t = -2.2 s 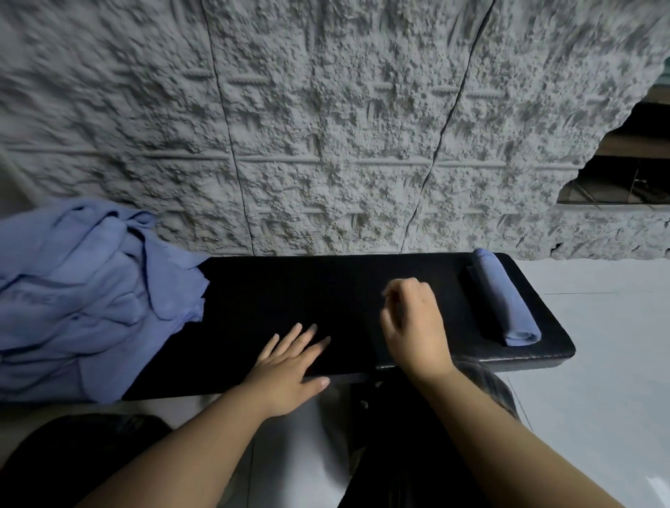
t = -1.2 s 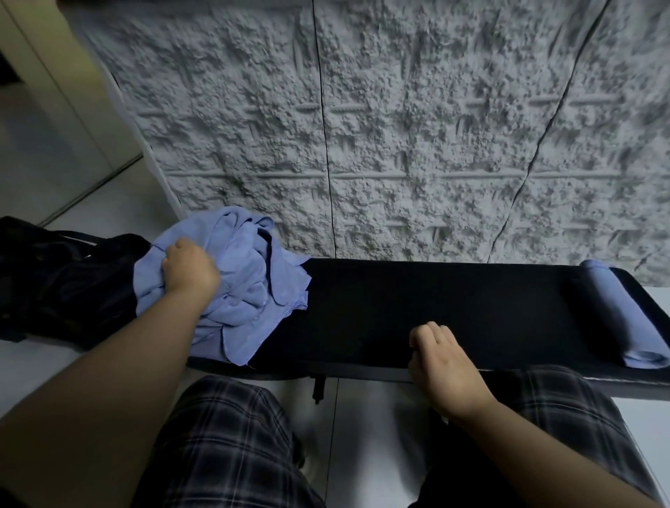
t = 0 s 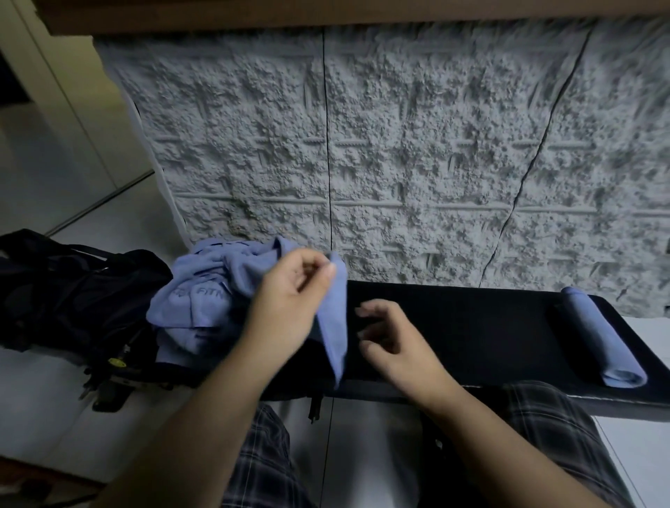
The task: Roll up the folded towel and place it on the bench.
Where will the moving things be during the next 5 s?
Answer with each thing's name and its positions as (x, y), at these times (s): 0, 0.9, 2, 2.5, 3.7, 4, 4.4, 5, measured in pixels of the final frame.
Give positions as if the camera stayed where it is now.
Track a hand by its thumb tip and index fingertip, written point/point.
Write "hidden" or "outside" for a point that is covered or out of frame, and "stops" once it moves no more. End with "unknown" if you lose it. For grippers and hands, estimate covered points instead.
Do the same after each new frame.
blue microfiber towel: (277, 293) (345, 339) (358, 402) (391, 367) (347, 424) (381, 475) (360, 462) (353, 500)
left hand: (329, 267)/(331, 268) (291, 317)/(296, 322) (365, 337)/(374, 297) (341, 330)/(331, 351) (320, 304)/(328, 282) (361, 351)/(385, 331) (348, 316)/(363, 330) (367, 332)/(355, 331)
right hand: (360, 345)/(355, 312) (409, 261)/(387, 274) (366, 320)/(370, 338) (432, 317)/(446, 337) (410, 298)/(398, 321) (394, 305)/(382, 333) (387, 304)/(367, 323) (368, 325)/(341, 351)

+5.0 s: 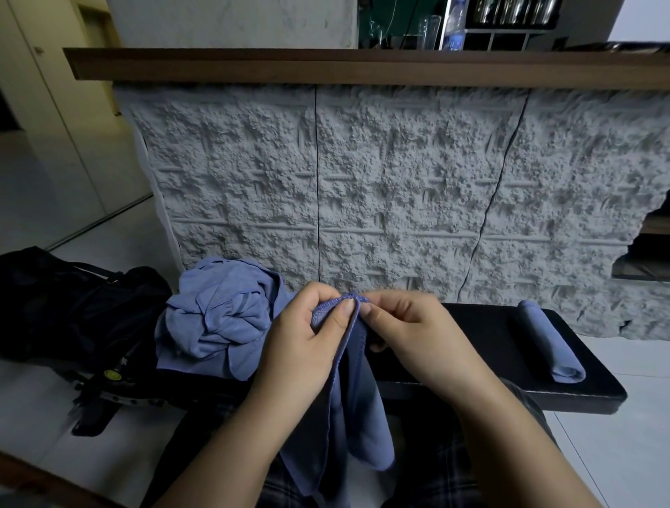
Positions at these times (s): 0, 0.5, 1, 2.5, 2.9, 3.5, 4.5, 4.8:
blue microfiber towel: (345, 398) (338, 405) (352, 375) (342, 337) (360, 357) (355, 365) (344, 401) (352, 399)
left hand: (354, 302)/(345, 308) (355, 315)/(340, 309) (344, 299)/(316, 300) (219, 292)/(206, 300) (246, 308)/(234, 306) (308, 283)/(315, 281) (354, 318)/(343, 322) (359, 322)/(362, 315)
right hand: (354, 302)/(336, 317) (349, 312)/(337, 326) (376, 246)/(368, 263) (459, 238)/(462, 260) (471, 275)/(459, 293) (432, 262)/(416, 266) (358, 309)/(335, 317) (364, 313)/(354, 318)

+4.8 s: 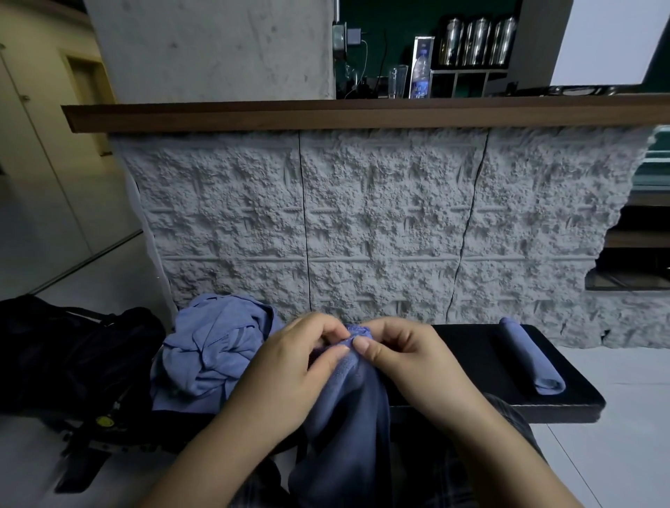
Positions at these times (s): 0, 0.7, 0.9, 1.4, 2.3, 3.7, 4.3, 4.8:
blue microfiber towel: (345, 419) (342, 367) (348, 379) (343, 414) (348, 352) (346, 363) (346, 365) (347, 358)
left hand: (348, 349)/(350, 343) (306, 306)/(302, 301) (315, 326)/(314, 310) (318, 358)/(318, 335) (317, 316)/(320, 298) (313, 441)/(328, 410) (299, 445)/(317, 410) (309, 389)/(311, 395)
right hand: (352, 340)/(344, 345) (411, 302)/(408, 312) (411, 307)/(413, 321) (397, 341)/(394, 341) (384, 304)/(378, 298) (378, 412)/(369, 409) (378, 431)/(375, 400) (376, 389)/(377, 396)

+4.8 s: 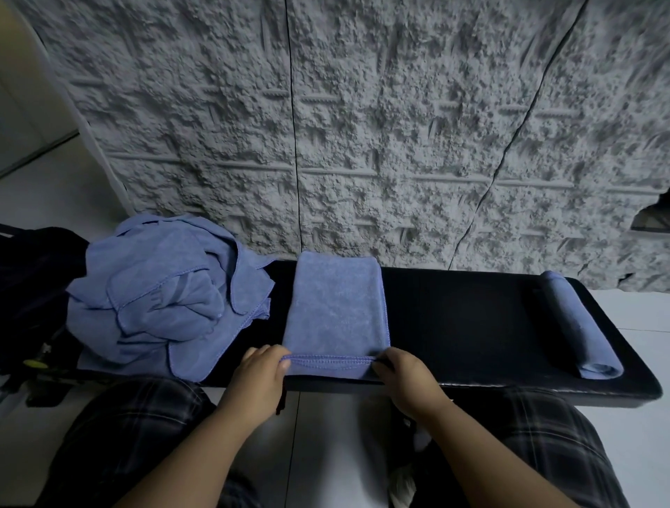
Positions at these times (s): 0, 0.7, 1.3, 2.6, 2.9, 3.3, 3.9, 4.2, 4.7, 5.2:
left hand: (284, 354)/(287, 360) (276, 390)/(299, 369) (300, 379)/(303, 356) (291, 383)/(315, 363) (319, 396)/(328, 354) (317, 405)/(330, 356) (320, 357)/(328, 350) (313, 355)/(307, 362) (313, 382)/(316, 369) (312, 349)/(315, 333)
right hand: (372, 359)/(373, 367) (379, 401)/(366, 377) (362, 383)/(361, 364) (375, 366)/(359, 353) (356, 377)/(350, 351) (369, 376)/(355, 348) (368, 355)/(354, 347) (366, 346)/(357, 339) (359, 366)/(352, 351) (367, 373)/(353, 344)

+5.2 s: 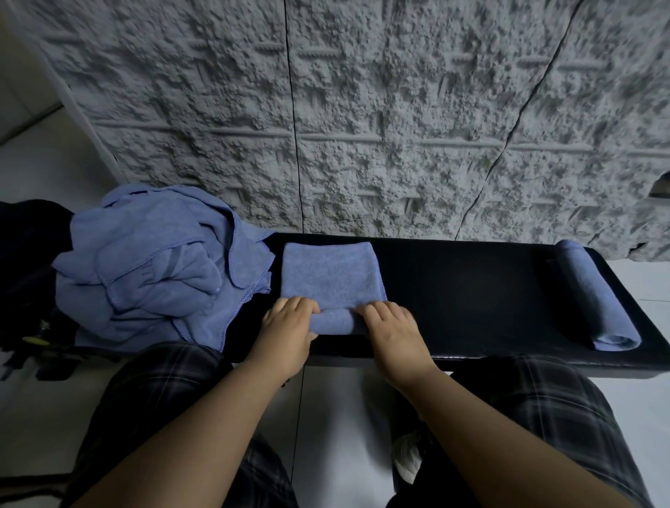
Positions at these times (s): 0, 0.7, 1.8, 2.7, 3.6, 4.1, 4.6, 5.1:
blue microfiber towel: (333, 295) (335, 304) (340, 316) (339, 309) (342, 318) (346, 312) (351, 313) (349, 306)
left hand: (316, 324)/(318, 307) (302, 313)/(310, 306) (310, 327)/(321, 323) (321, 344)/(322, 313) (318, 343)/(335, 324) (321, 337)/(332, 306) (333, 338)/(342, 303) (337, 349)/(334, 295)
right hand: (373, 347)/(358, 318) (374, 328)/(370, 320) (375, 328)/(369, 326) (371, 336)/(371, 313) (375, 312)/(368, 300) (358, 325)/(362, 293) (373, 313)/(365, 284) (345, 326)/(350, 280)

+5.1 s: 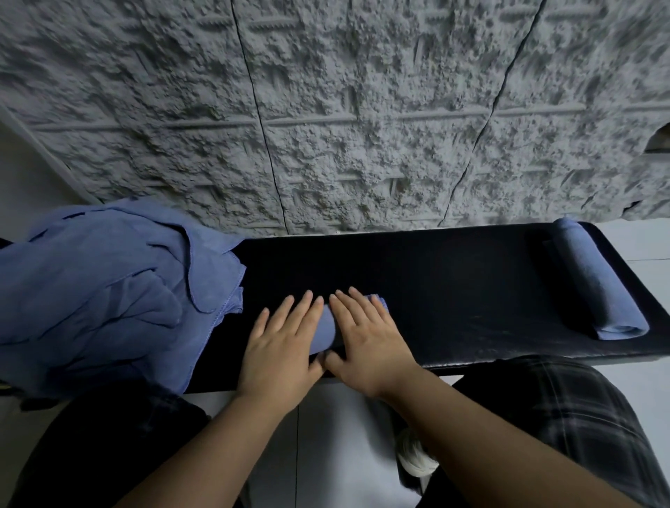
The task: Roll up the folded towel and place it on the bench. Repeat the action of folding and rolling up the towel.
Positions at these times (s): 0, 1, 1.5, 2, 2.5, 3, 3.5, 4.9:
blue microfiber towel: (327, 327) (353, 310) (393, 283) (519, 272) (546, 275) (556, 274) (563, 289) (563, 289)
left hand: (322, 366)/(314, 307) (334, 391)/(330, 341) (325, 385)/(322, 327) (326, 367)/(319, 327) (328, 367)/(320, 327) (327, 366)/(319, 326) (272, 338)/(271, 308) (282, 454)/(294, 432)
right hand: (325, 347)/(329, 290) (337, 345)/(334, 318) (391, 344)/(393, 311) (515, 307)/(524, 276) (542, 308)/(561, 280) (537, 306)/(567, 285) (466, 309)/(469, 297) (304, 450)/(293, 380)

